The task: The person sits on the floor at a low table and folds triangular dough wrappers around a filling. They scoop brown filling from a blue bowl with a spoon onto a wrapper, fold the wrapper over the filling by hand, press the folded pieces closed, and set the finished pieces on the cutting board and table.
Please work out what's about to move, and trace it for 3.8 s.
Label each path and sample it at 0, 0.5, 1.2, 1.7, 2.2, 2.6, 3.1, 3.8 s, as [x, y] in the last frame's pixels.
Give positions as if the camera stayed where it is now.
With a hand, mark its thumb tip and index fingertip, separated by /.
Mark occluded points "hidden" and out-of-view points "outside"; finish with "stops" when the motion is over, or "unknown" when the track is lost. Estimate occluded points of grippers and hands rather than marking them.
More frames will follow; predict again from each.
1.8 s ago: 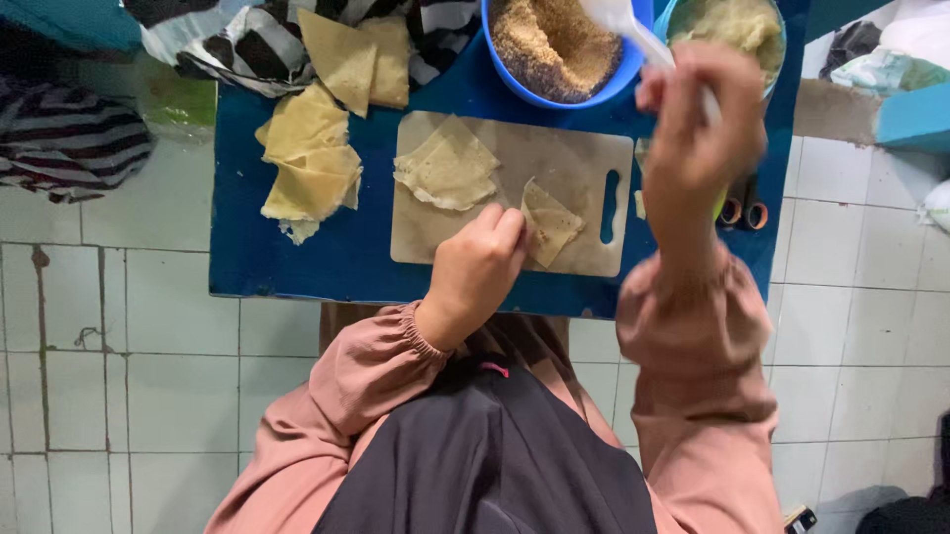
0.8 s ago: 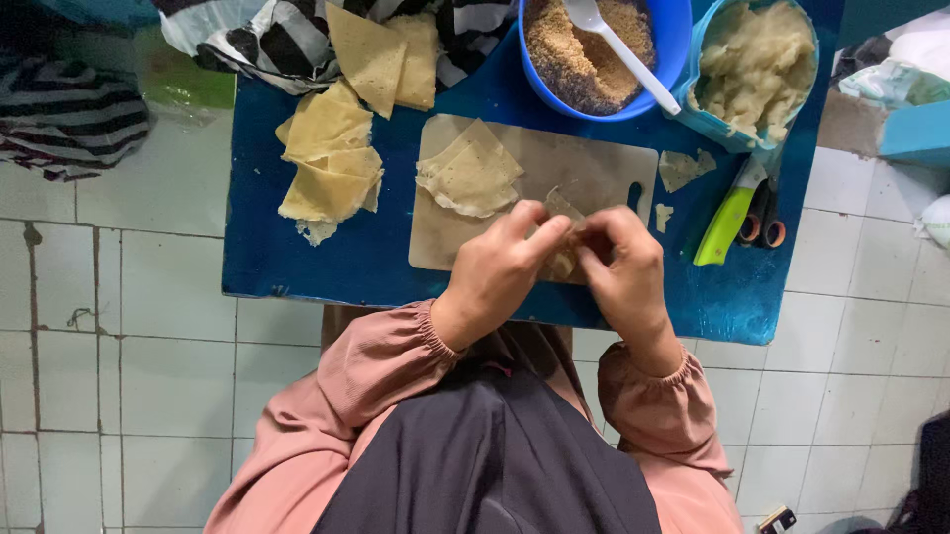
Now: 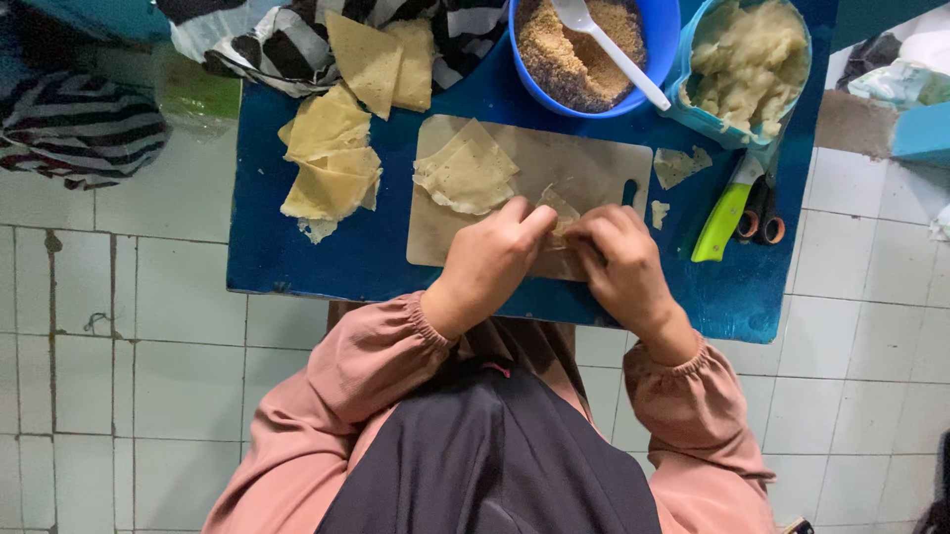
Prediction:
thin dough wrapper: [560, 220] [554, 219] [554, 214] [554, 208] [554, 194] [548, 186] hidden hidden
left hand: [538, 238]/[541, 232] [540, 231]/[533, 224] [534, 219]/[526, 210] [526, 224]/[528, 218] [525, 234]/[529, 192] [488, 205]/[507, 147] [424, 168]/[420, 142] [349, 194]/[333, 178]
right hand: [573, 245]/[577, 232] [571, 236]/[575, 227] [571, 224]/[577, 214] [569, 222]/[570, 214] [580, 231]/[575, 187] [560, 202]/[557, 174] unknown

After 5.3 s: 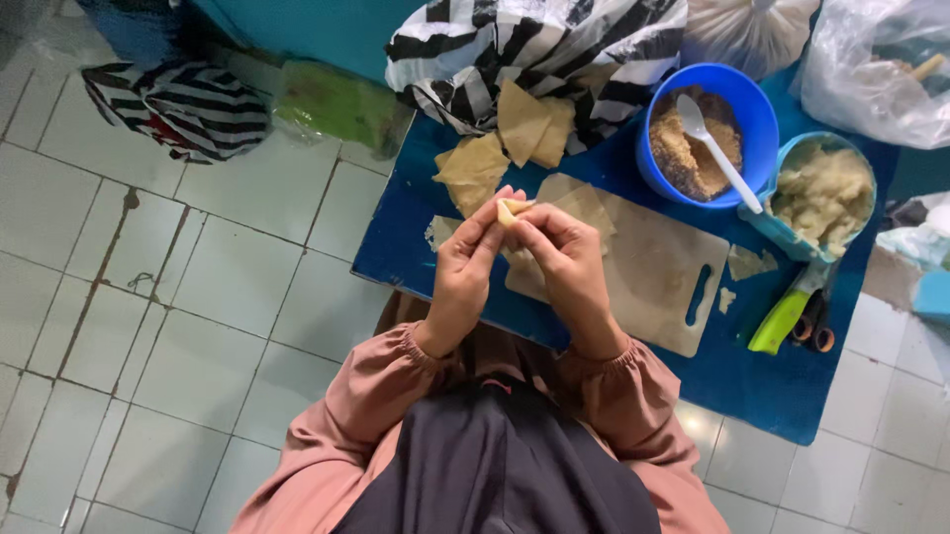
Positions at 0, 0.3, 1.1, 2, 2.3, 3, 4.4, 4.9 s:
thin dough wrapper: [511, 211] [555, 221] [581, 267] [636, 315] [649, 326] [674, 292] [641, 274] [632, 269]
left hand: [504, 230]/[509, 193] [513, 224]/[517, 196] [561, 277]/[570, 264] [629, 330]/[627, 319] [642, 327]/[643, 316] [576, 251]/[586, 251] [626, 272]/[616, 267] [609, 255]/[604, 234]
right hand: [522, 226]/[515, 228] [596, 212]/[585, 211] [608, 277]/[619, 264] [642, 333]/[645, 327] [661, 326]/[648, 326] [720, 310]/[704, 293] [645, 292]/[666, 275] [647, 291]/[659, 293]

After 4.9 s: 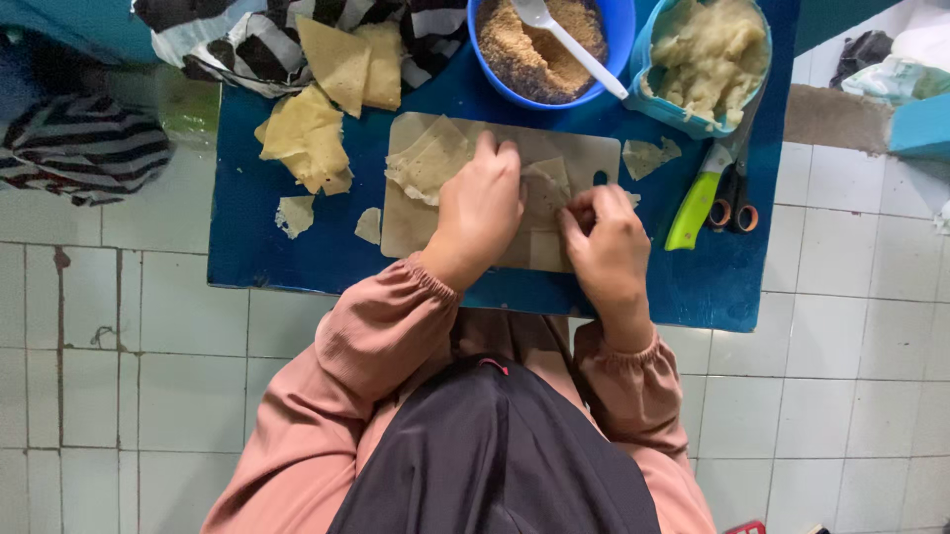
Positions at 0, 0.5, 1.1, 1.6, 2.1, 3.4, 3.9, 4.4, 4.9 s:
white plastic spoon: [568, 42] [568, 42] [568, 42] [568, 42] [568, 42] [604, 8] [632, 64] [646, 65] [647, 76]
thin dough wrapper: [545, 193] [556, 210] stops
left hand: [519, 184]/[507, 163] [525, 213]/[515, 180] [535, 209]/[517, 202] [536, 207]/[520, 201] [538, 207]/[520, 200] [539, 212]/[528, 202] [537, 203]/[522, 202] stops
right hand: [564, 213]/[577, 211] [668, 151]/[674, 135] [590, 208]/[566, 173] [612, 201]/[585, 166] [653, 188]/[634, 149] outside [677, 31]/[648, 60] [701, 30]/[666, 64] [701, 40]/[669, 72]

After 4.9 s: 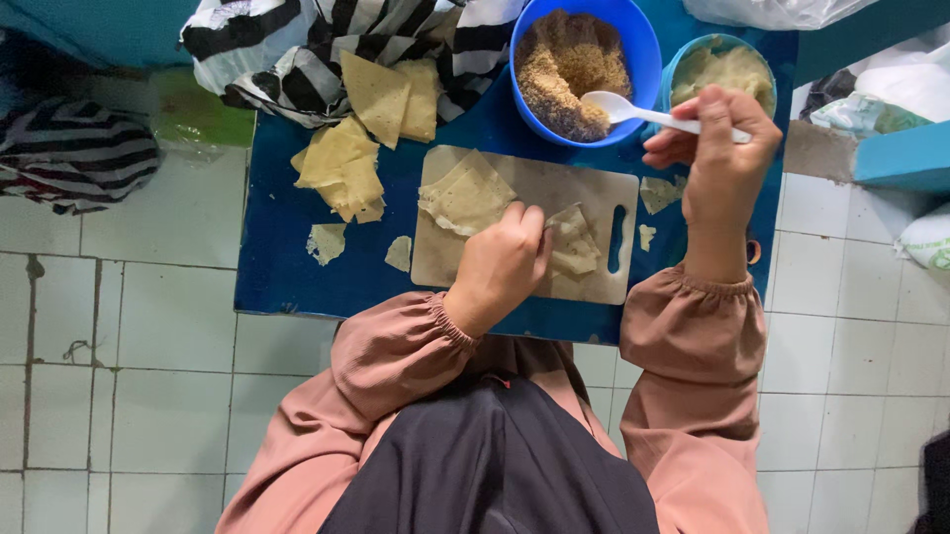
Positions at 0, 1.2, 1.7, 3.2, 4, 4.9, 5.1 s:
white plastic spoon: [663, 119] [606, 253] [602, 71] stops
left hand: [551, 231]/[535, 232] [545, 244]/[538, 237] [547, 243]/[541, 242] [534, 271]/[554, 243] [527, 272]/[547, 259] [539, 265]/[550, 251] [536, 268]/[542, 257]
right hand: [714, 89]/[681, 115] [599, 297]/[612, 287] [642, 172]/[649, 175] [566, 272]/[566, 257] [609, 268]/[611, 261] [568, 270]/[571, 255] [568, 261]/[572, 255]

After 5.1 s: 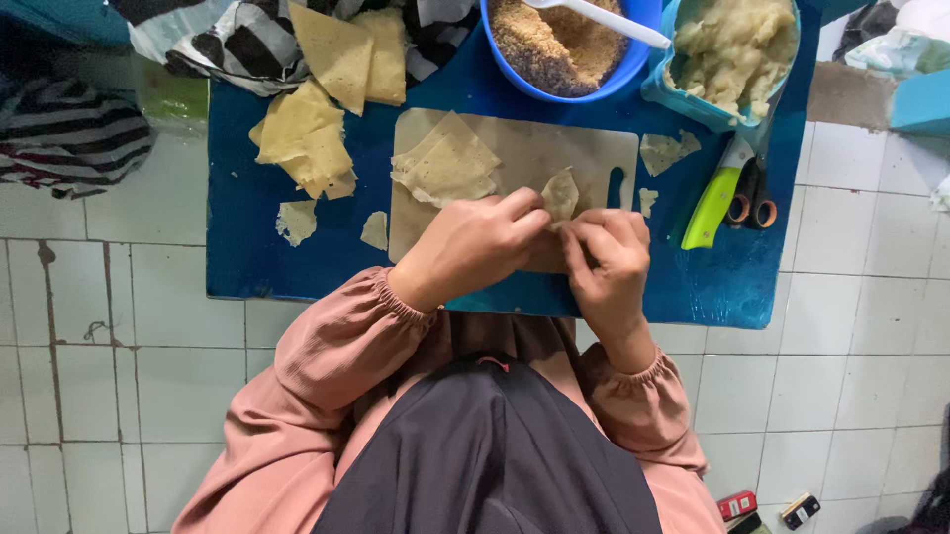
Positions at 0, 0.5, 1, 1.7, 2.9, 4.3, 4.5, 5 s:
left hand: [528, 240]/[534, 228] [531, 217]/[538, 211] [528, 222]/[539, 210] [547, 192]/[546, 181] [538, 192]/[534, 177] [540, 230]/[551, 191] [512, 215]/[532, 153] [317, 199]/[281, 150]
right hand: [564, 231]/[568, 224] [564, 236]/[561, 218] [568, 216]/[574, 206] [566, 217]/[572, 209] [554, 218]/[563, 204] [566, 237]/[572, 198] [561, 223]/[573, 183] outside

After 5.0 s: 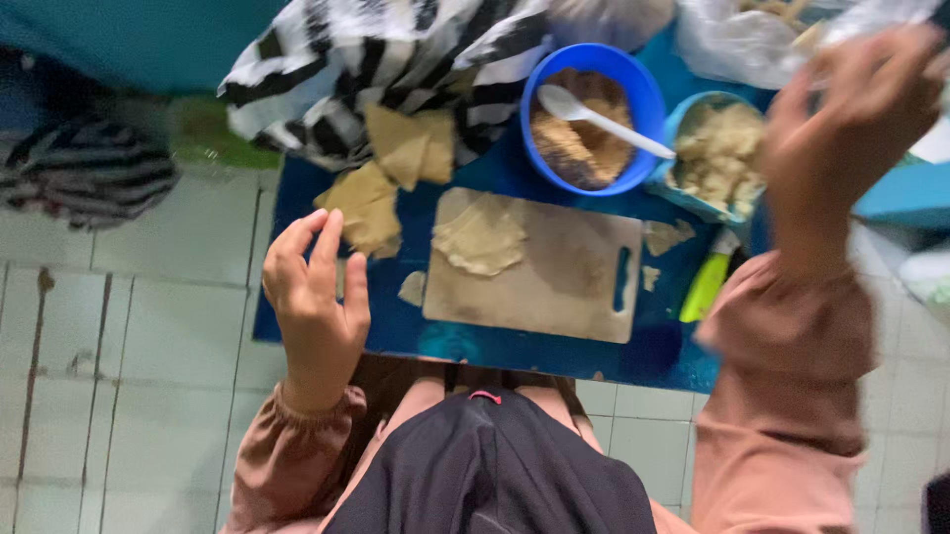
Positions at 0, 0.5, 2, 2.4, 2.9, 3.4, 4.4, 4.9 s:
triangular folded dough wrappers: [396, 142] [396, 142] [425, 261] [487, 307] [463, 254] [470, 258] [517, 265] [502, 306]
thin dough wrapper: hidden hidden [586, 276] [528, 312] [485, 251] [467, 239] stops
left hand: [360, 257]/[338, 215] [362, 240]/[332, 206] [436, 256]/[461, 232] [516, 312]/[515, 301] [477, 252]/[466, 240] [428, 253]/[485, 219] [445, 268]/[468, 254] [508, 301]/[513, 276]
right hand: [794, 83]/[809, 77] [504, 160]/[503, 153] [605, 297]/[593, 265] [557, 326]/[536, 292] [499, 258]/[513, 239] [488, 276]/[501, 265] [569, 273]/[554, 255] [544, 290]/[525, 272]

